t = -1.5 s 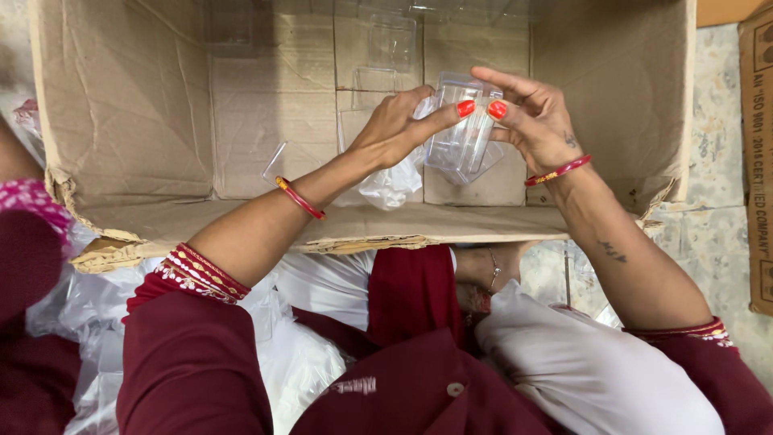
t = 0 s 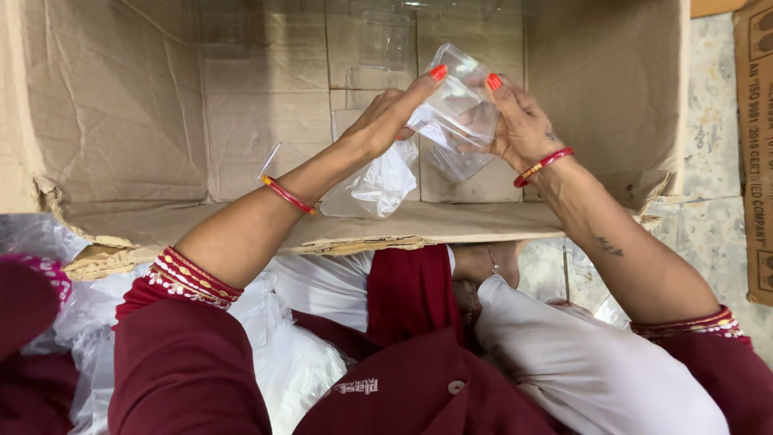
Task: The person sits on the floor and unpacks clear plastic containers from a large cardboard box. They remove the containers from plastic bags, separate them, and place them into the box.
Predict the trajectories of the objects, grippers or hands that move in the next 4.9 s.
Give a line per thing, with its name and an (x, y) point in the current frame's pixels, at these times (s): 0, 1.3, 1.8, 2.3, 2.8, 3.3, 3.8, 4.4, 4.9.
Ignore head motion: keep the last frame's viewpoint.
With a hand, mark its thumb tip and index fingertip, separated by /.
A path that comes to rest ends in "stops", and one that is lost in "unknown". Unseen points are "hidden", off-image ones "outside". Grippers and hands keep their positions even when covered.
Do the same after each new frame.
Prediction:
clear square plastic container: (457, 103) (483, 147) (483, 147) (483, 147) (483, 147) hidden hidden hidden hidden
thin translucent plastic bag: (384, 179) (373, 147) (448, 115) (450, 109) (448, 112) (473, 135) (456, 158) (520, 200) (448, 281)
left hand: (433, 76)/(436, 122) (418, 94)/(434, 78) (474, 53)/(480, 51) (478, 45)/(481, 44) (471, 43)/(471, 44) (471, 68)/(483, 76) (459, 94)/(457, 92) (472, 132)/(486, 122) (381, 215)/(397, 182)
right hand: (500, 80)/(471, 87) (481, 101)/(482, 70) (508, 80)/(508, 94) (513, 70)/(509, 80) (511, 70)/(500, 76) (573, 84)/(562, 53) (508, 119)/(498, 105) (616, 139)/(628, 113) (514, 233)/(484, 212)

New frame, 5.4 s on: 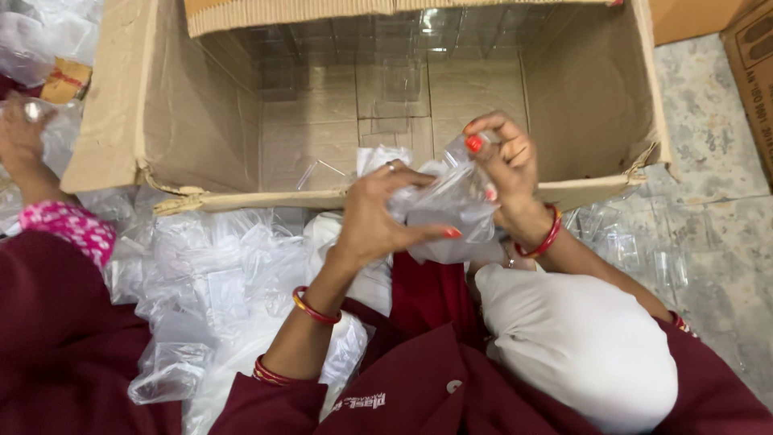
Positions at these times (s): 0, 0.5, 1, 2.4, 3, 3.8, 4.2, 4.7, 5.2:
clear square plastic container: (457, 205) (461, 235) (440, 211) (580, 250) hidden hidden hidden hidden hidden
thin translucent plastic bag: (444, 208) (444, 231) (421, 206) (613, 216) (472, 101) (471, 135) (490, 147) (511, 142) (457, 106)
clear square plastic container: (471, 156) (471, 156) (471, 156) (471, 156) hidden hidden hidden hidden (465, 92)
left hand: (441, 222)/(430, 179) (437, 243)/(423, 204) (407, 195)/(396, 158) (638, 164)/(651, 160) (443, 36)/(467, 20) (407, 72)/(437, 71) (494, 83)/(503, 78) (477, 76)/(492, 77) (430, 100)/(433, 106)
right hand: (471, 144)/(471, 137) (483, 135)/(476, 125) (452, 192)/(433, 154) (636, 250)/(604, 211) (672, 246)/(706, 250) (590, 67)/(583, 61) (535, 85)/(534, 68) (602, 90)/(571, 86) (474, 90)/(481, 78)

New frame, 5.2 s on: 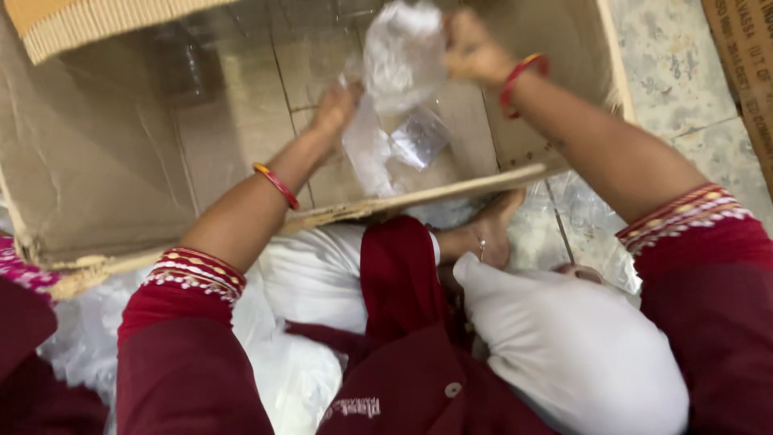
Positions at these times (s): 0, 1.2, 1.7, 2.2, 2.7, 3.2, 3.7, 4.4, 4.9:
thin translucent plastic bag: (396, 79) (349, 135) hidden hidden hidden hidden hidden hidden hidden
thin translucent plastic bag: hidden hidden hidden hidden (219, 149) (402, 92) (427, 102) (417, 105) (439, 105)
clear square plastic container: (405, 58) (283, 120) hidden hidden hidden hidden hidden hidden hidden
left hand: (365, 76)/(371, 81) (335, 89)/(358, 72) (286, 171)/(293, 142) (258, 188)/(256, 160) (329, 159)/(335, 134) outside (430, 26)/(402, 36) (425, 16)/(426, 11) (422, 15)/(432, 40)
right hand: (411, 58)/(417, 42) (462, 49)/(464, 2) (356, 172)/(343, 181) (340, 205)/(328, 211) (343, 200)/(320, 139) (466, 48)/(486, 36) (483, 43)/(487, 32) (471, 49)/(465, 52) (509, 30)/(486, 38)

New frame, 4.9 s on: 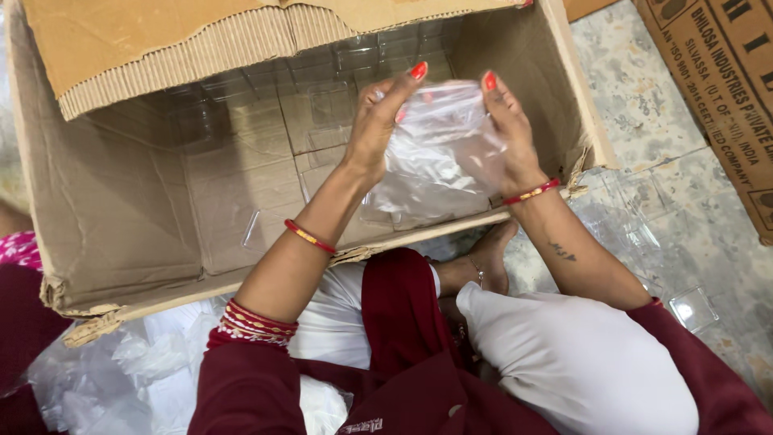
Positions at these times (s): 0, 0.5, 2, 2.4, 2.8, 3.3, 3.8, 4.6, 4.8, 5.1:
thin translucent plastic bag: (432, 151) (376, 129) (118, 430) hidden hidden hidden hidden hidden hidden hidden
thin translucent plastic bag: hidden hidden hidden outside (147, 145) (175, 161) (184, 171) (325, 211) (317, 213) (314, 203)
clear square plastic container: hidden hidden (328, 106) (328, 106) (328, 106) (328, 106) (310, 117) (345, 143) (336, 137) (333, 124)
clear square plastic container: hidden hidden hidden hidden hidden hidden (309, 113) (365, 131) (350, 125) (370, 74)
left hand: (414, 76)/(423, 95) (356, 91)/(370, 95) outside (53, 353)/(31, 348) (275, 99)/(263, 90) (272, 134)/(268, 121) (285, 135)/(268, 119) (335, 146)/(363, 147) (332, 139)/(354, 138) (320, 130)/(355, 135)
right hand: (490, 86)/(471, 93) (426, 95)/(417, 87) (347, 287)/(319, 267) (362, 314)/(332, 293) (329, 240)/(314, 241) (327, 165)/(315, 148) (342, 123)/(355, 113) (374, 86)/(352, 96) (355, 120)/(350, 94) (380, 65)/(352, 62)

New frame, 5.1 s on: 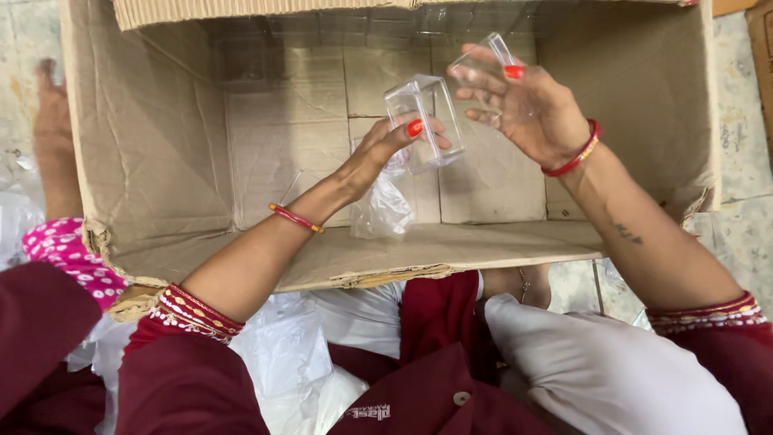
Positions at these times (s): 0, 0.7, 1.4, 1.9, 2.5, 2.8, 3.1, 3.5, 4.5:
thin translucent plastic bag: (384, 203) (390, 195) (392, 197) (391, 206) (308, 182) (312, 172) (311, 154) (321, 159) hidden
clear square plastic container: (423, 121) (419, 122) (425, 126) (424, 134) (453, 171) (467, 187) stops
clear square plastic container: (489, 79) (479, 97) (458, 117) (441, 132) (456, 169) (467, 187) stops
left hand: (415, 129)/(438, 133) (419, 133)/(433, 130) (425, 136)/(429, 129) (426, 141)/(421, 152) (381, 153)/(374, 130) (373, 143)/(368, 104) (348, 126)/(342, 98) (339, 132)/(338, 105) unknown
right hand: (508, 73)/(463, 54) (506, 93)/(469, 57) (469, 121)/(457, 72) (445, 133)/(438, 87) (455, 204)/(440, 136) (460, 134)/(459, 95) (506, 67)/(519, 44) (488, 55)/(506, 38) (490, 30)/(505, 24)

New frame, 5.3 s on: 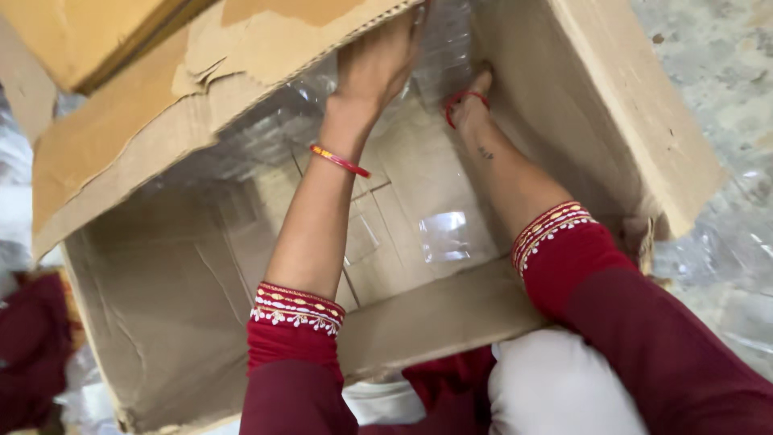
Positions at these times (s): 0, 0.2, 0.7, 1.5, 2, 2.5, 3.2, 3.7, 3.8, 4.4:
thin translucent plastic bag: hidden hidden (296, 279) (310, 296) (356, 331) (356, 300) (358, 365) (403, 384) (402, 362) (382, 350)
stack of clear plastic containers: (444, 54) (469, 84) (484, 184) (472, 191) (415, 274) (440, 227) (425, 261) (374, 345) hidden hidden
right hand: (426, 90)/(443, 71) (440, 100)/(453, 79) (443, 170)/(450, 155) (449, 168)/(457, 156) (502, 96)/(458, 101) (479, 212)/(439, 166) (437, 226)/(409, 166) (426, 313)/(456, 314) (431, 327)/(478, 329) (401, 263)/(427, 260)

